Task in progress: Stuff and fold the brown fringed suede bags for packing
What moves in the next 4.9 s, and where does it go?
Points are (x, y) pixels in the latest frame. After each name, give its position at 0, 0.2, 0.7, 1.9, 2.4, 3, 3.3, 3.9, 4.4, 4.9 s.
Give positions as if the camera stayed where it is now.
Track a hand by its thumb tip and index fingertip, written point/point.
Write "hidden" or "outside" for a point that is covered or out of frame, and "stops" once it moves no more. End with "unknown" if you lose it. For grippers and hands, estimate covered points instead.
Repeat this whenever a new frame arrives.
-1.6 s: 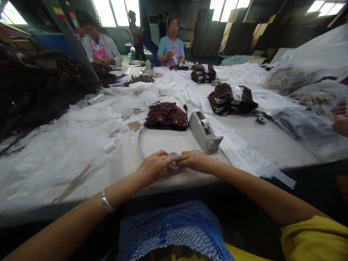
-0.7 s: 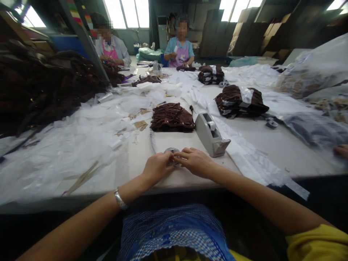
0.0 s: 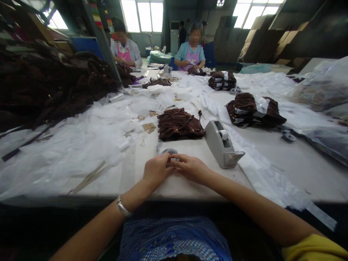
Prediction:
coiled strap in plastic wrap: (170, 156) (167, 157) (163, 156) (153, 170) (152, 165) stops
left hand: (175, 167)/(169, 161) (171, 168)/(169, 156) (163, 166)/(160, 156) (154, 170)/(157, 165) (151, 170)/(156, 166) (147, 169)/(156, 166) stops
right hand: (177, 168)/(168, 161) (173, 167)/(164, 163) (169, 165)/(166, 163) (140, 138)/(135, 136) (144, 119)/(144, 121) (134, 125)/(131, 126) (146, 121)/(143, 123) (135, 119)/(130, 120) (134, 129)/(133, 130) (130, 129)/(129, 125)

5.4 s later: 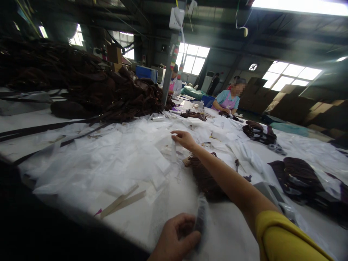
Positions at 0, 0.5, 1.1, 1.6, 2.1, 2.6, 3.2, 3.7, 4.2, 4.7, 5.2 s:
coiled strap in plastic wrap: (200, 220) (200, 220) (200, 221) (199, 221) (197, 228) (205, 226) (204, 229) (203, 220) (198, 225) (200, 224) (201, 227)
small cardboard strip: hidden hidden hidden (191, 145) (214, 165) (211, 233) (200, 220) (195, 216) (195, 220) (190, 223) (191, 227)
left hand: (201, 235)/(202, 225) (201, 235)/(201, 224) (201, 237)/(202, 225) (201, 236)/(203, 223) (199, 227)/(199, 218) (208, 227)/(200, 214) (210, 235)/(199, 215) (201, 228)/(185, 201) (200, 230)/(190, 211) (202, 236)/(192, 223) (201, 239)/(193, 226)
right hand: (173, 137)/(171, 134) (178, 149)/(180, 147) (185, 155)/(181, 152) (188, 153)/(188, 147) (219, 175)/(211, 175) (217, 240)/(215, 250) (208, 240)/(201, 239) (214, 236)/(203, 236) (209, 230)/(203, 225) (204, 237)/(195, 233) (206, 242)/(198, 241)

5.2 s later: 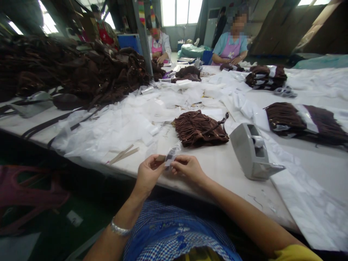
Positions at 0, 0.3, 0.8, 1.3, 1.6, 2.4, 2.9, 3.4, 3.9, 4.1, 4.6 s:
coiled strap in plastic wrap: (171, 157) (170, 156) (170, 157) (172, 154) (176, 150) (176, 152) (176, 154) (176, 154) (176, 156) (179, 155) (181, 154)
piece of clear tape: hidden hidden hidden hidden hidden hidden hidden hidden (270, 179) (237, 178) (176, 162)
left hand: (169, 163)/(166, 158) (168, 162)/(166, 158) (167, 161)/(166, 160) (165, 161)/(166, 158) (172, 165)/(173, 150) (178, 162)/(174, 155) (178, 166)/(172, 158) stops
right hand: (170, 163)/(170, 166) (169, 162)/(171, 164) (169, 164)/(173, 165) (169, 162)/(172, 165) (173, 156)/(175, 160) (178, 160)/(175, 162) (277, 155)/(277, 153) (297, 163)/(288, 162) (267, 178)/(263, 180) (239, 181)/(236, 180) (176, 163)/(179, 169)

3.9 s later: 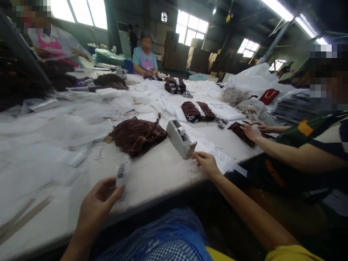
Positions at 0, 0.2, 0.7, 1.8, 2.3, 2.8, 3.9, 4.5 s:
coiled strap in plastic wrap: (121, 174) (124, 171) (129, 168) (121, 172) (114, 181) hidden (107, 127) (107, 127)
piece of clear tape: (193, 153) (175, 164) (119, 181) hidden hidden hidden hidden hidden
brown strap with buckle: hidden hidden hidden hidden hidden hidden (132, 182) (80, 225)
left hand: (123, 185)/(115, 179) (125, 184)/(117, 179) (122, 186)/(117, 179) (117, 185)/(114, 176) (109, 180)/(105, 172) unknown
right hand: (191, 153)/(191, 155) (176, 165)/(175, 165) (118, 182)/(125, 187) (124, 179)/(121, 176) (150, 147)/(148, 147) (142, 142)/(141, 136) (136, 195)/(129, 176) (85, 226)/(72, 219)

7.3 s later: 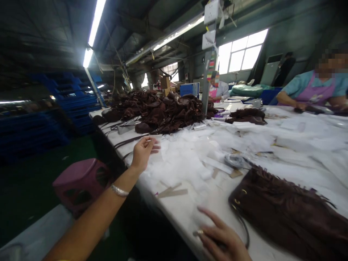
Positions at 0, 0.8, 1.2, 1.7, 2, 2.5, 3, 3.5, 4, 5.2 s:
brown strap with buckle: hidden (206, 225) (210, 226) (211, 229) (212, 226) (212, 229) (210, 230) (206, 225) (198, 215) (210, 226)
clear plastic sleeve: (152, 144) (195, 228) (189, 217) (196, 212) (200, 217) (189, 214) (190, 216) (195, 218) (191, 209) (194, 216)
left hand: (155, 140)/(154, 140) (202, 222)/(206, 222) (189, 210)/(186, 207) (192, 208)/(191, 204) (201, 214)/(199, 210) (200, 219)/(192, 207) (201, 222)/(195, 210) (208, 227)/(201, 215) (212, 226)/(206, 214) (202, 221)/(201, 219)

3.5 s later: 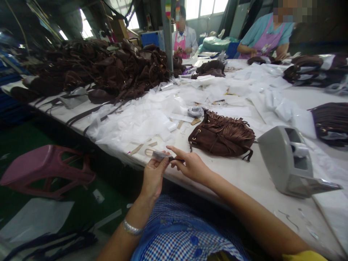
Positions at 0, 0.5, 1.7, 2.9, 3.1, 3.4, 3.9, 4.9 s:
brown strap with buckle: (167, 157) (162, 153) (173, 159) (162, 158) (160, 158) (149, 159) (142, 161) (150, 165)
clear plastic sleeve: (159, 155) (155, 151) (160, 156) (160, 159) (157, 158) (148, 159) (140, 161) (148, 163)
left hand: (168, 157)/(165, 153) (171, 156)/(168, 151) (167, 157)/(167, 157) (145, 159)/(149, 153) (140, 158)/(145, 154) (138, 158)/(141, 153) (140, 162)/(141, 154) (143, 162)/(146, 160)
right hand: (173, 162)/(167, 146) (176, 160)/(167, 144) (190, 153)/(187, 150) (184, 158)/(182, 156) (182, 160)/(179, 153) (159, 165)/(156, 156) (151, 161)/(150, 161) (156, 167)/(152, 166)

